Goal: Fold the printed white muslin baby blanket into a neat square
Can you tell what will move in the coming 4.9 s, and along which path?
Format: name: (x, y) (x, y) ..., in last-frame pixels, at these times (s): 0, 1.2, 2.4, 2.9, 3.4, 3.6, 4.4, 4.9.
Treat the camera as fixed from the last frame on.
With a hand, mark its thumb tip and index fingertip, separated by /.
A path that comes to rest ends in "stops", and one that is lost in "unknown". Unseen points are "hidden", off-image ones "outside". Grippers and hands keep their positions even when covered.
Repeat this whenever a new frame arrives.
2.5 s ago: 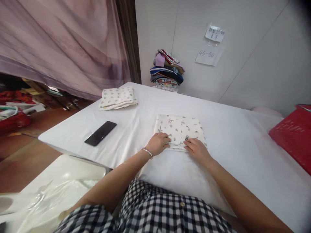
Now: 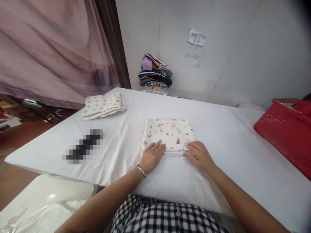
white printed muslin baby blanket: (169, 135) (168, 137) (171, 136) (171, 137) (170, 136) (169, 137) (171, 140) (167, 143)
left hand: (163, 153)/(167, 150) (160, 136)/(154, 128) stops
right hand: (189, 152)/(186, 147) (175, 129)/(179, 123) (187, 119)/(185, 120) (188, 122)/(191, 121) (187, 123)/(190, 117) (180, 129)/(183, 123) (193, 147)/(197, 142) (175, 139)/(176, 128)

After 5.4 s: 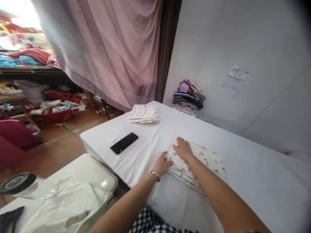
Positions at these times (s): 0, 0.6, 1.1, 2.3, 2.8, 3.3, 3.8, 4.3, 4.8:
white printed muslin baby blanket: (198, 164) (191, 169) (197, 168) (195, 170) (190, 168) (195, 166) (196, 165) (197, 164) (193, 163)
left hand: (172, 162)/(167, 153) (174, 166)/(173, 154) (179, 168)/(179, 160) (178, 168)/(177, 161) (174, 166)/(172, 162) (171, 150)/(172, 151) (174, 153)/(171, 151) (173, 153)/(169, 153) (174, 155)/(168, 152)
right hand: (174, 145)/(177, 138) (173, 141)/(175, 134) (183, 143)/(176, 135) (180, 142)/(178, 140) (177, 139)/(176, 138) (178, 143)/(178, 138) (176, 145)/(177, 140) (175, 150)/(176, 144) (203, 161)/(205, 152)

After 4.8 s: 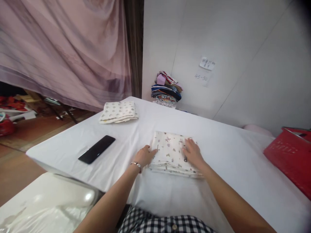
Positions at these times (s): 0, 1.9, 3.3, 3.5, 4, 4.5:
white printed muslin baby blanket: (175, 153) (175, 156) (175, 159) (174, 159) (173, 159) (181, 155)
left hand: (156, 150)/(150, 148) (155, 147)/(152, 149) (155, 153)/(154, 149) (155, 154)/(154, 147) (154, 150)/(154, 148) (170, 150)/(168, 141)
right hand: (184, 149)/(185, 141) (193, 150)/(186, 153) (195, 155)/(189, 155) (194, 158)/(190, 155) (193, 157)/(191, 153) (191, 152)/(195, 140)

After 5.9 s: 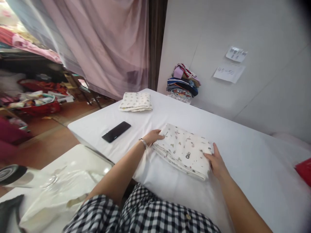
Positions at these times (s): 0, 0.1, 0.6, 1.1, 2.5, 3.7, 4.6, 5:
white printed muslin baby blanket: (183, 150) (185, 146) (181, 145) (181, 143) (183, 142) (183, 142) stops
left hand: (166, 138)/(166, 133) (167, 134)/(167, 128) (162, 134)/(159, 132) (158, 140)/(153, 141) (168, 144)/(166, 146) (168, 150)/(171, 144) (169, 148)/(170, 144) (173, 154)/(171, 155)
right hand: (203, 153)/(214, 145) (205, 151)/(216, 142) (201, 152)/(212, 147) (192, 171)/(190, 160) (187, 155)/(185, 156) (185, 159)/(184, 159) (184, 157)/(183, 159) (184, 156)/(184, 158)

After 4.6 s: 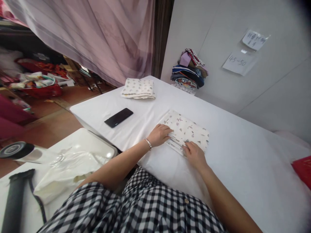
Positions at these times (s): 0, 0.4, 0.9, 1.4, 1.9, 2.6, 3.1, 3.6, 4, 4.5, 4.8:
left hand: (171, 137)/(172, 133) (174, 143)/(172, 143) (175, 141)/(173, 141) (170, 148)/(171, 147) (169, 143)/(168, 145) (160, 134)/(160, 131) (156, 130)/(152, 128) (162, 123)/(155, 123) (160, 128)/(157, 120) (157, 127)/(157, 120) (172, 137)/(170, 128)
right hand: (185, 146)/(184, 148) (185, 146)/(184, 147) (178, 148)/(181, 144) (183, 144)/(182, 143) (179, 150)/(179, 148) (182, 147)/(181, 144) (179, 149)/(176, 144) (179, 150)/(173, 144) (180, 151)/(173, 144) (180, 152)/(173, 145) (180, 153)/(173, 145)

